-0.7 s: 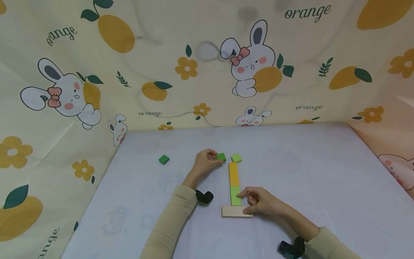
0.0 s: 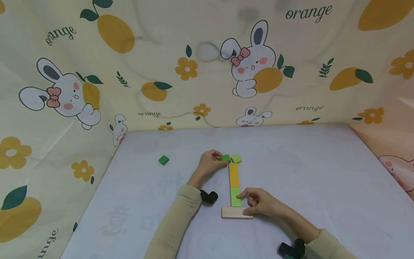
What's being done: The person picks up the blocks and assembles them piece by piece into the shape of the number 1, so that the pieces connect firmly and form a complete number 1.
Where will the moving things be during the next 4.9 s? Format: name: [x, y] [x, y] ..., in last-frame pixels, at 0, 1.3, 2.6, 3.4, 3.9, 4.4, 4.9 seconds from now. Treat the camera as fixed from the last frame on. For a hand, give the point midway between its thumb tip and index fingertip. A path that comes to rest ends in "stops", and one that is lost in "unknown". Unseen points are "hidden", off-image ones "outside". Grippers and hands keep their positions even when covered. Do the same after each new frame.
left hand: [229, 160] [230, 160] [210, 158] [185, 156] [171, 157] [166, 158] [167, 160]

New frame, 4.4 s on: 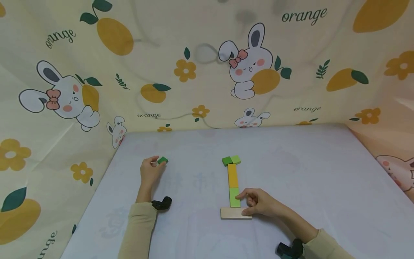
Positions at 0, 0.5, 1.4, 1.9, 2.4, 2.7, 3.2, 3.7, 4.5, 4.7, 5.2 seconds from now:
dark green square block: [162, 160] [163, 161] [165, 161] [168, 160] [174, 159] [178, 159] [186, 159] [194, 160] [204, 160] [206, 160] [211, 161]
left hand: [165, 160] [166, 161] [167, 162] [170, 161] [176, 160] [181, 161] [189, 161] [197, 161] [208, 161] [210, 161] [214, 162]

